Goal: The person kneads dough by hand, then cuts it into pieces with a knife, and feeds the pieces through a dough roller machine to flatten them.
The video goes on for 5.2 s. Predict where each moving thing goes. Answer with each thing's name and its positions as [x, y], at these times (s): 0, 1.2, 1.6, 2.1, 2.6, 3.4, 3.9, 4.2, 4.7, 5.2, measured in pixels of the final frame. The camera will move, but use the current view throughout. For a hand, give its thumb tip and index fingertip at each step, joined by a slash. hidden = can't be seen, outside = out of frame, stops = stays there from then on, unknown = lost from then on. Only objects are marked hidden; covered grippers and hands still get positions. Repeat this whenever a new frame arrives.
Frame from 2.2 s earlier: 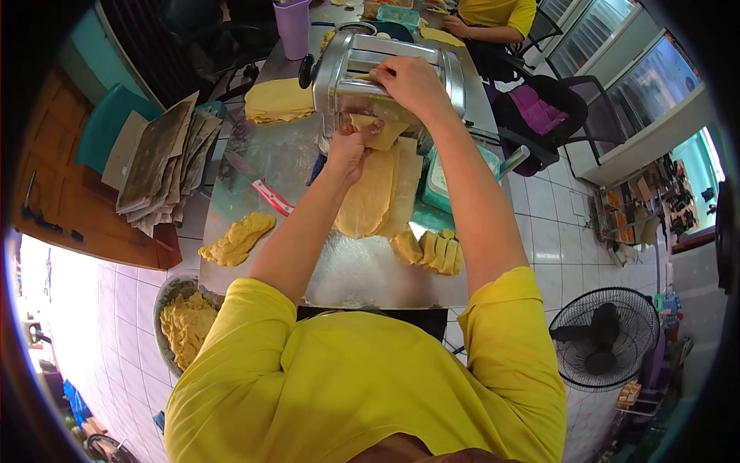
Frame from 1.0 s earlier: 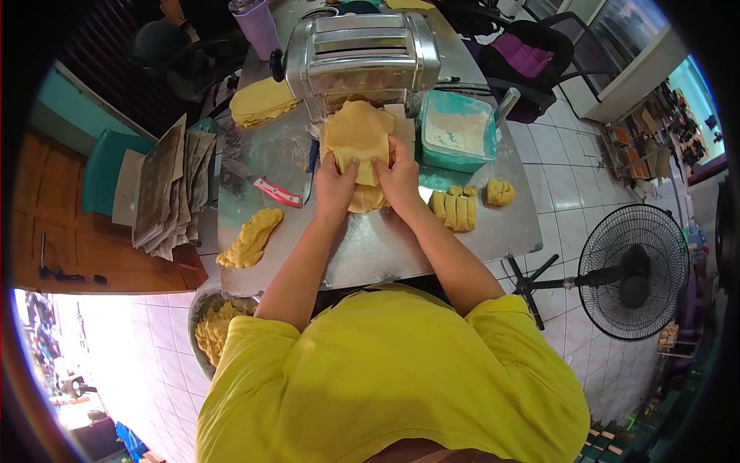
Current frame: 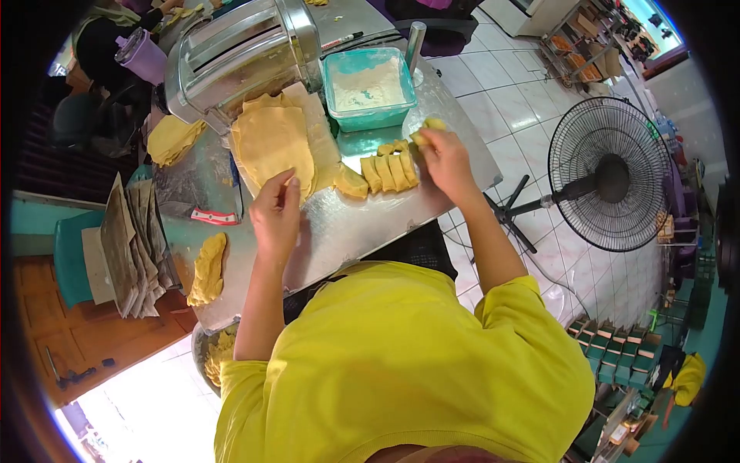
yellow dough piece: [424, 137] [322, 157] [323, 139] [329, 125] [347, 128] [370, 53] [230, 38] [230, 43] [236, 39] [232, 46]
left hand: [293, 182]/[288, 173] [328, 172]/[327, 163] [322, 144]/[317, 134] [280, 92]/[310, 105] [335, 126]/[338, 126] [248, 107]/[238, 92] [222, 56]/[223, 29] [224, 55]/[219, 33] [227, 51]/[226, 24] [219, 55]/[219, 33]
right hand: [421, 148]/[421, 129] [315, 162]/[317, 149] [322, 133]/[328, 129] [326, 118]/[325, 120] [351, 114]/[344, 111] [369, 47]/[366, 44] [227, 49]/[218, 40] [239, 46]/[223, 35] [245, 38]/[236, 32] [246, 43]/[242, 38]

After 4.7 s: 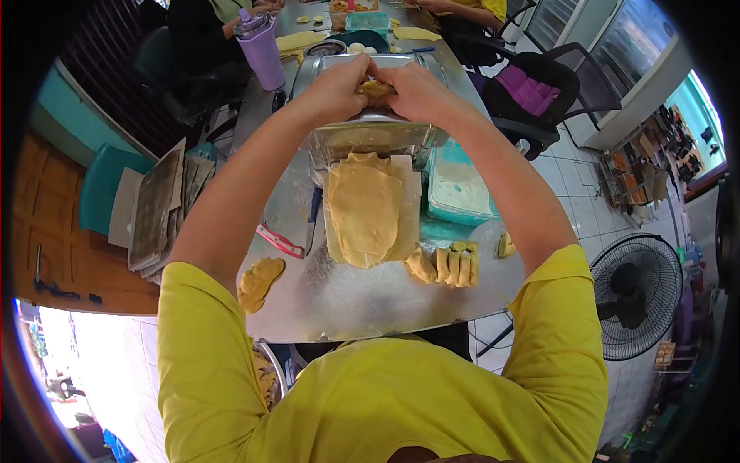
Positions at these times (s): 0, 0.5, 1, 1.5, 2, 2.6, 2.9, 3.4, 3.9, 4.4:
yellow dough piece: [373, 89] [368, 94] [360, 96] [343, 100] [369, 152] [365, 168] [364, 177] [366, 186] [371, 200] [367, 239]
left hand: [363, 97]/[371, 69] [355, 97]/[363, 75] [355, 98]/[363, 79] [362, 145]/[344, 134] [370, 147]/[354, 135] [362, 163]/[363, 155] [359, 180]/[361, 169] [354, 204]/[359, 194] [354, 229]/[355, 214] [348, 246]/[333, 224]
right hand: [385, 95]/[377, 82] [384, 100]/[380, 91] [371, 98]/[373, 94] [353, 99]/[356, 98] [347, 100]/[352, 99] [359, 100]/[360, 99] [390, 169]/[390, 162] [380, 190]/[381, 178] [382, 220]/[395, 199] [380, 234]/[379, 232]

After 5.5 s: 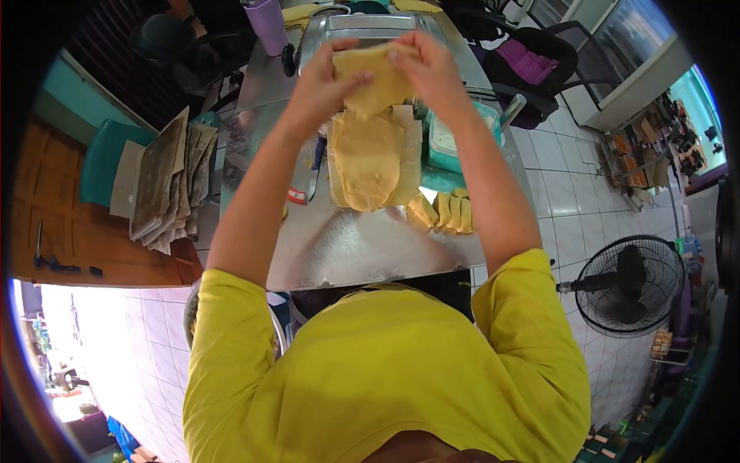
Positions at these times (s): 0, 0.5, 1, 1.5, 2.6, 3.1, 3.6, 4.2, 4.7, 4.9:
yellow dough piece: [373, 78] [372, 40] [374, 32] [370, 38] [377, 86] [380, 97] [369, 110] [371, 123] [369, 149] [374, 156]
left hand: [370, 70]/[359, 52] [361, 29]/[357, 24] [364, 42]/[364, 17] [362, 46]/[366, 28] [360, 89]/[362, 75] [363, 89]/[352, 78] [371, 109]/[368, 102] [363, 136]/[363, 127] [353, 170]/[334, 147] [355, 183]/[344, 157]
right hand: [390, 53]/[392, 49] [382, 28]/[387, 16] [388, 40]/[385, 19] [377, 43]/[377, 33] [346, 50]/[363, 53] [348, 51]/[361, 52] [380, 55]/[382, 51] [394, 125]/[396, 122] [389, 171]/[397, 150] [394, 182]/[397, 168]

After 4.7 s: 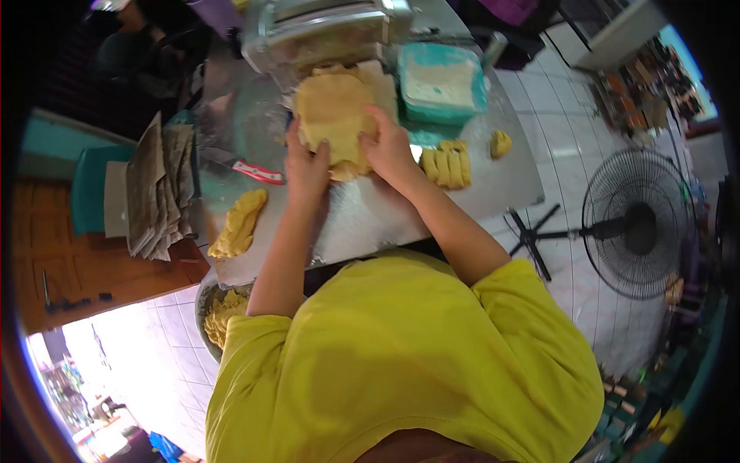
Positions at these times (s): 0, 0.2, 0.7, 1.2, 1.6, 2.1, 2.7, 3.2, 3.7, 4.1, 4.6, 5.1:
small yellow dough lump: [499, 144] [499, 144] [502, 142] [381, 124] [325, 86] outside [316, 4] [315, 2] [308, 3] [313, 5] [301, 9] [330, 55]
left hand: [324, 140]/[301, 120] [329, 153]/[314, 128] [327, 159]/[322, 153] [385, 134]/[370, 113] [324, 80]/[322, 76] [300, 13]/[298, 1] [306, 15]/outside [308, 10]/outside [309, 9]/[308, 1] [309, 12]/[304, 5] [308, 32]/[306, 10] [329, 51]/[304, 51]
right hand: [363, 134]/[368, 110] [369, 145]/[370, 130] [497, 146]/[509, 135] [386, 133]/[382, 119] [335, 77]/[334, 69] [325, 1]/outside [336, 6]/[328, 0] [334, 6]/[329, 1] [327, 8]/[331, 5] [324, 6]/outside [317, 10]/[314, 6] [292, 18]/[309, 17]

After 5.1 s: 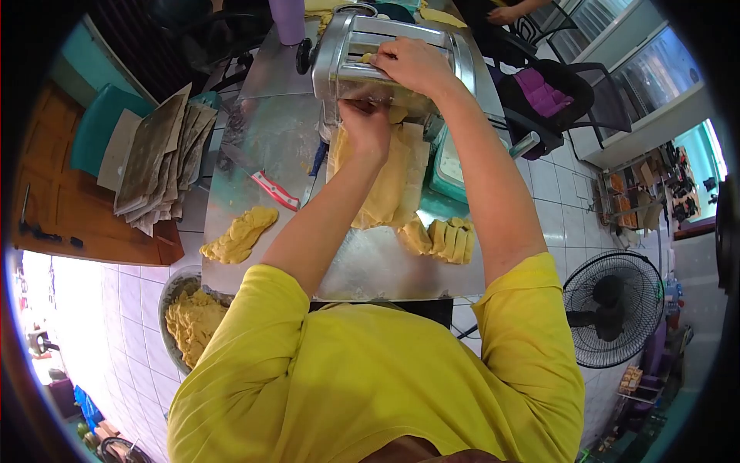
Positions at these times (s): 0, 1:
small yellow dough lump: [390, 109] [384, 127]
left hand: [385, 101]/[362, 91] [382, 122]/[381, 111]

